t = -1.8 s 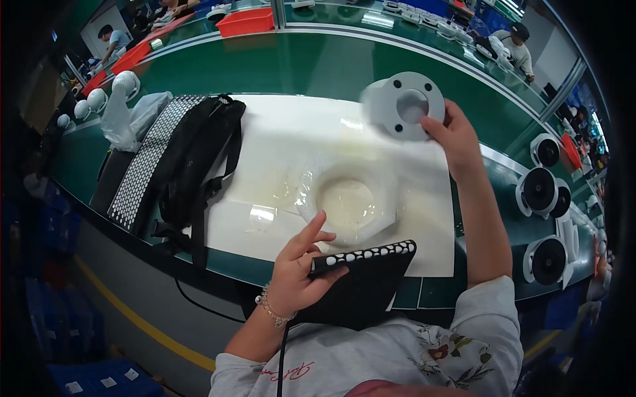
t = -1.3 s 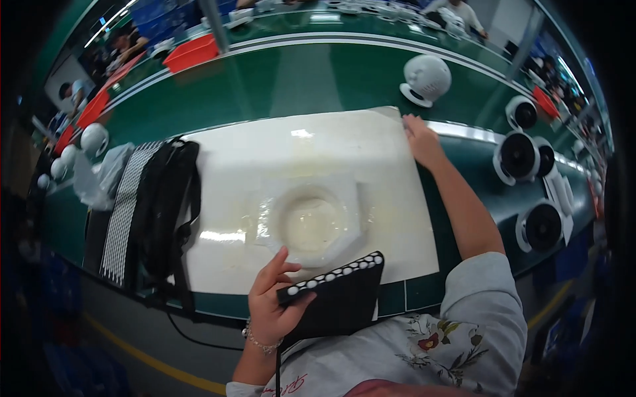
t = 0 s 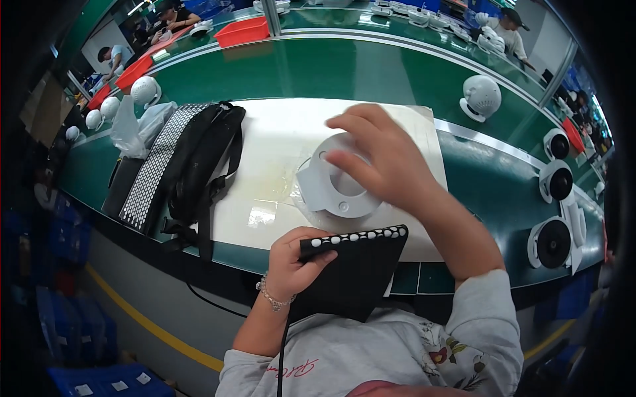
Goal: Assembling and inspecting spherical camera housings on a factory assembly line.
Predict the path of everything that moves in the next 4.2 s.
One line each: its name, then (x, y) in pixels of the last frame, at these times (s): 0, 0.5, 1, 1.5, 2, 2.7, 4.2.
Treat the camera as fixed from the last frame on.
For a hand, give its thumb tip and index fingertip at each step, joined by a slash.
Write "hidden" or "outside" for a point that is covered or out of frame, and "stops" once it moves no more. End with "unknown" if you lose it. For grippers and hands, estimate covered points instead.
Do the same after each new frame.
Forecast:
black sheet of adhesive pads: (348, 270) (344, 266) (342, 267) (336, 265) (339, 267) (332, 278) (350, 271)
left hand: (331, 253)/(327, 240) (318, 251)/(308, 239) (313, 251)/(304, 240) (309, 250)/(299, 240) (323, 254)/(317, 242) (329, 257)/(323, 253) (336, 260)/(321, 257)
right hand: (338, 154)/(338, 131) (464, 358)/(490, 325) (481, 348)/(506, 324) (434, 338)/(449, 320) (378, 238)/(377, 227) (349, 249)/(338, 244) (368, 154)/(347, 116)

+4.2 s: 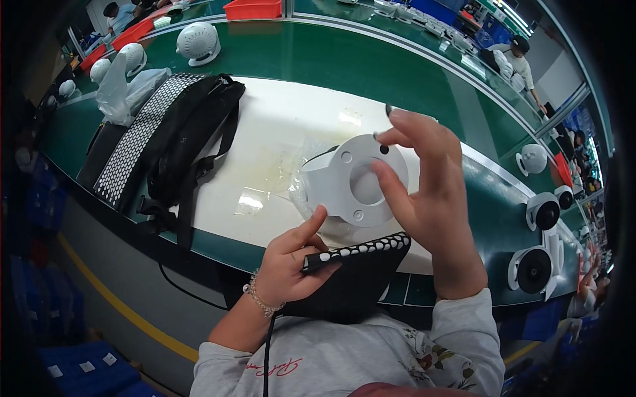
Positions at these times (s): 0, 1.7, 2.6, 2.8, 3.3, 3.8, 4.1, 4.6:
white spherical housing with ring base: (353, 182) (355, 185) (360, 186) (359, 186) (459, 99) stops
white spherical housing with ring base: (198, 43) (198, 43) (198, 43) (198, 43) (198, 43) (198, 43) (276, 33) (260, 62)
black sheet of adhesive pads: (346, 278) (334, 290) (347, 275) (347, 275) (358, 273) (360, 266) (353, 265) (351, 268)
left hand: (332, 265)/(316, 260) (333, 257)/(325, 245) (332, 255)/(313, 253) (333, 258)/(315, 256) (336, 265)/(328, 259) (332, 271)/(323, 262) (330, 272)/(321, 261) (329, 266)/(324, 255)
right hand: (396, 162)/(392, 119) (352, 249)/(351, 235) (402, 222)/(409, 184) (404, 186)/(391, 165) (440, 120)/(440, 113) (308, 88)/(307, 84) (277, 77)/(288, 60) (354, 61)/(352, 69)

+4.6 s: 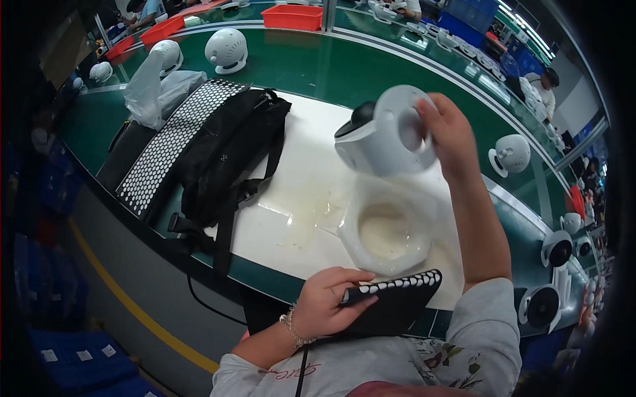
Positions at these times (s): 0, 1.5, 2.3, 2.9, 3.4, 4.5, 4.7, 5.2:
white spherical housing with ring base: (388, 132) (421, 233) (421, 233) (421, 233) (419, 232) (427, 244) (415, 234) (419, 239)
left hand: (368, 299)/(366, 290) (358, 297)/(349, 289) (366, 295)/(356, 290) (382, 294)/(368, 285) (383, 292)/(372, 283) unknown
right hand: (417, 102)/(410, 107) (429, 291)/(451, 250) (429, 287)/(451, 276) (452, 211)/(490, 159) (453, 221)/(475, 174) (432, 255)/(438, 238) (421, 265)/(426, 263) (420, 270)/(420, 258)

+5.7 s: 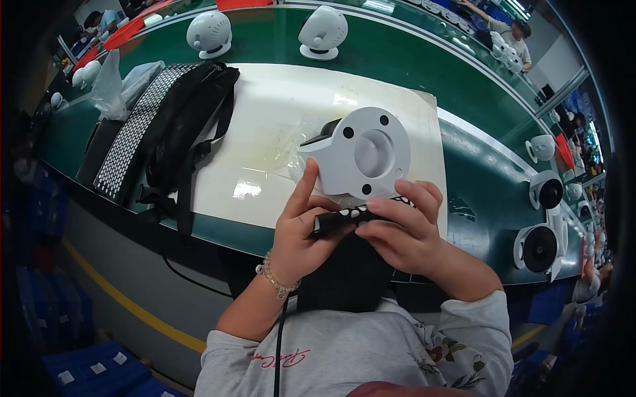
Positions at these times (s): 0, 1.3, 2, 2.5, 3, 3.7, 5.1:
white spherical housing with ring base: (358, 155) (421, 79) (480, 82) stops
white spherical housing with ring base: (323, 32) (323, 32) (383, 44) (390, 63) (353, 149) stops
black sheet of adhesive pads: (348, 258) (359, 247) (364, 244) (360, 246) (352, 249) (348, 254) (359, 249)
left hand: (347, 227)/(338, 216) (344, 239)/(328, 227) (344, 245)/(331, 229) (342, 242)/(331, 230) (338, 233)/(328, 218) (338, 232)/(328, 224) (346, 231)/(330, 228)
right hand: (370, 230)/(370, 224) (434, 103)/(433, 93) (379, 84)/(379, 75) (405, 63)/(409, 63) (401, 148)/(410, 119) (379, 216)/(385, 213) (402, 147)/(408, 93)

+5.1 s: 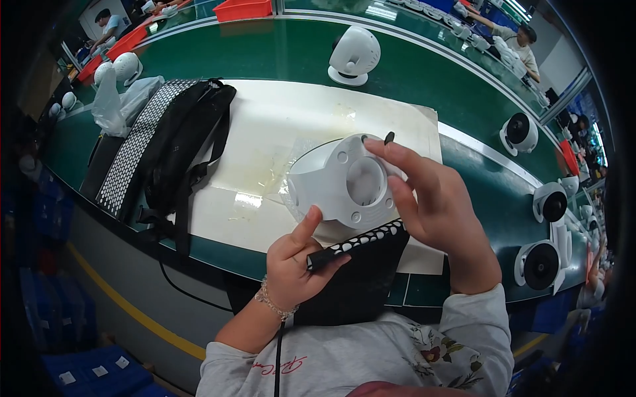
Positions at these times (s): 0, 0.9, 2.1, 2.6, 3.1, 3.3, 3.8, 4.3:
white spherical housing with ring base: (343, 182) (336, 185) (337, 183) (344, 178) (346, 183) (347, 182) (354, 179) (421, 67)
black sheet of adhesive pads: (353, 275) (351, 280) (349, 280) (347, 285) (353, 275) (354, 275) (357, 276) (364, 267)
left hand: (340, 256)/(323, 253) (342, 258)/(333, 243) (343, 251)/(337, 240) (342, 253)/(335, 238) (342, 252)/(326, 245) (341, 251)/(326, 244) (340, 259)/(317, 257) (341, 270)/(326, 259)
right hand: (397, 177)/(401, 124) (372, 191)/(360, 166) (368, 218)/(365, 214) (355, 254)/(354, 240) (399, 202)/(398, 201) (399, 210)/(395, 201) (398, 151)/(385, 156) (408, 97)/(411, 92)

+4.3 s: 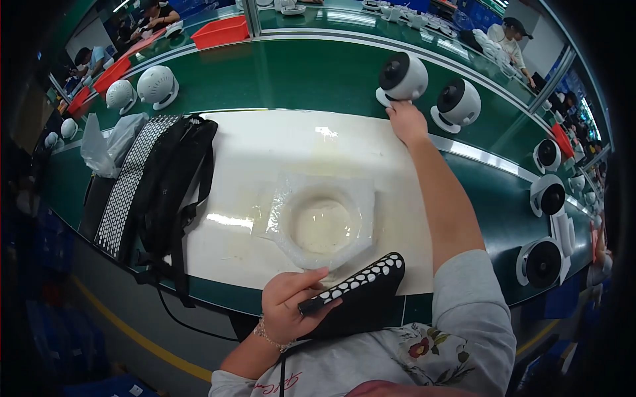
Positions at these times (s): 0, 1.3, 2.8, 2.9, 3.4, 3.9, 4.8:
white spherical housing with ring base: (401, 77) (475, 136) stops
white spherical housing with ring base: (456, 103) (456, 103) (456, 103) (456, 103) (456, 103) (333, 205) (329, 212)
black sheet of adhesive pads: (358, 296) (342, 313) (337, 306) (337, 305) (339, 303) (346, 306) (346, 309)
left hand: (335, 300)/(319, 293) (339, 292)/(325, 285) (313, 283)/(302, 282) (313, 283)/(302, 283) (318, 287)/(307, 286) (334, 288)/(322, 280) (333, 286)/(320, 280)
right hand: (391, 109)/(394, 104) (350, 267)/(348, 247) (382, 263)/(401, 237) (390, 258)/(401, 262) (380, 273)/(405, 241) (359, 173)/(363, 98) (331, 202)/(321, 168)

